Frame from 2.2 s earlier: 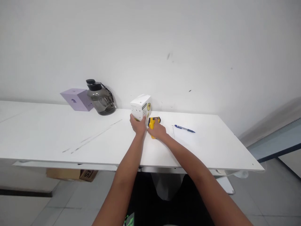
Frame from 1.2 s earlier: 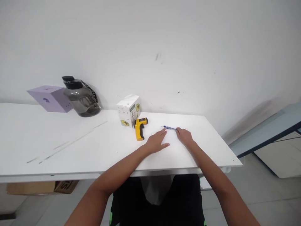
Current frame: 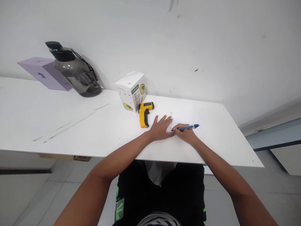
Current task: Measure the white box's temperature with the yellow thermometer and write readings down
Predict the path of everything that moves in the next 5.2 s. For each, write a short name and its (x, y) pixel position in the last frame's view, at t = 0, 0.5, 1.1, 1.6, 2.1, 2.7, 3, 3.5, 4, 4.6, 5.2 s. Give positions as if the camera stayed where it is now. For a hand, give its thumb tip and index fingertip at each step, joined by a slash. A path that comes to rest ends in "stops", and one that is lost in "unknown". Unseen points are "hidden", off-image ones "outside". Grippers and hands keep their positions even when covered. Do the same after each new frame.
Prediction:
blue pen: (186, 128) (186, 127) (187, 128) (187, 127) (187, 127) (188, 127) (189, 126) (198, 122) (185, 118) (183, 117) (186, 117)
right hand: (174, 129)/(173, 131) (173, 130)/(172, 132) (174, 130)/(173, 132) (175, 128)/(174, 130) (175, 129)/(174, 132) (175, 129)/(175, 132) (176, 128)/(176, 130) (191, 118)/(190, 115) (194, 119)/(193, 116) (187, 115)/(187, 111) (136, 118)/(148, 110)

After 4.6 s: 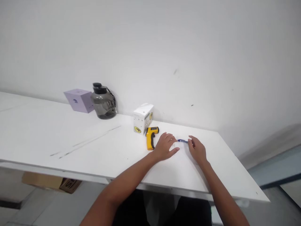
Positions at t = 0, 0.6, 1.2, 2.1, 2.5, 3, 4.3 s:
white box with avocado print: (143, 118) (143, 115) (143, 116) (159, 121) (161, 122) (161, 122) hidden
yellow infrared thermometer: (150, 136) (150, 134) (152, 134) (170, 133) (170, 133) (169, 133) (155, 138)
left hand: (177, 148)/(176, 141) (144, 121)/(128, 120) (147, 125)/(133, 122) (158, 126)/(154, 123) stops
right hand: (188, 139)/(188, 136) (144, 140)/(154, 133) (148, 139)/(152, 137) (164, 139)/(166, 138) (165, 139)/(166, 137) (164, 139)/(165, 135) (155, 145)/(157, 140)

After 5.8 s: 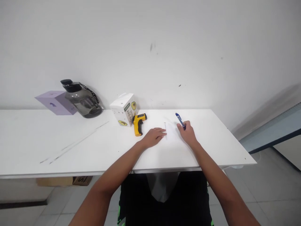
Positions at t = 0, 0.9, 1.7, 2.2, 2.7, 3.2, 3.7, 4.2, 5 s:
blue pen: (181, 121) (178, 135) (179, 135) (180, 135) (180, 134) (180, 135) (189, 133) (174, 122) (175, 124)
left hand: (163, 135)/(167, 135) (166, 137)/(167, 135) (166, 138)/(167, 135) (166, 138)/(167, 135) (166, 138)/(167, 135) (166, 138)/(167, 135) (165, 138)/(167, 136) (143, 118)/(140, 113) (132, 116)/(113, 115)
right hand: (179, 124)/(181, 126) (167, 136)/(171, 140) (168, 135)/(171, 140) (168, 136)/(171, 140) (168, 135)/(172, 140) (168, 136)/(172, 140) (177, 125)/(176, 128) (181, 126)/(182, 120) (181, 126)/(181, 124)

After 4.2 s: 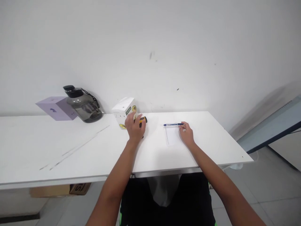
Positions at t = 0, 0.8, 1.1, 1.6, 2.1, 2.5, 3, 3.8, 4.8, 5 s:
white box with avocado print: (125, 112) (126, 111) (126, 111) (129, 111) (133, 111) (136, 111) (140, 114) (146, 115) (138, 112) (136, 112)
yellow infrared thermometer: (143, 122) (143, 122) (143, 122) (143, 122) (142, 126) (145, 125) (156, 122) (154, 125) (159, 122) (159, 122)
left hand: (144, 121)/(142, 116) (133, 119)/(114, 118) (133, 119)/(118, 119) (135, 119)/(123, 119) (139, 120)/(128, 119) (140, 120)/(129, 118) (140, 118)/(134, 117) (140, 118)/(140, 117) (134, 117)/(133, 117) (133, 117)/(131, 116)
right hand: (181, 128)/(181, 122) (181, 128)/(181, 126) (181, 127)/(181, 125) (159, 133)/(160, 130) (139, 132)/(146, 127) (146, 133)/(151, 125) (154, 128)/(157, 127) (151, 134)/(154, 133) (154, 130)/(157, 125) (155, 129)/(158, 125)

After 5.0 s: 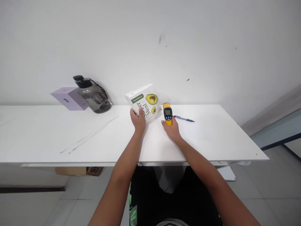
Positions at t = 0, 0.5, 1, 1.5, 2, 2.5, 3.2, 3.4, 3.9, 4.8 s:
yellow infrared thermometer: (168, 114) (167, 115) (160, 118) (154, 120) stops
left hand: (140, 108)/(138, 107) (142, 108)/(140, 108) (143, 108)/(135, 108) (145, 109)/(134, 108) (153, 112)/(142, 104) (178, 138)/(176, 129) (179, 141)/(178, 136) stops

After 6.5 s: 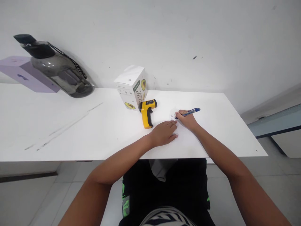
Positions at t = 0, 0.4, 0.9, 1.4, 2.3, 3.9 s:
yellow infrared thermometer: (147, 112) (147, 112) (147, 112) (147, 112) (147, 112) (166, 106)
blue pen: (189, 113) (190, 110) (186, 116) (179, 106) (176, 107) (181, 109)
right hand: (177, 113)/(178, 118) (178, 109)/(178, 116) (179, 111)/(178, 107) (188, 108)/(187, 102) (186, 110)/(183, 109) (161, 110)/(164, 111)

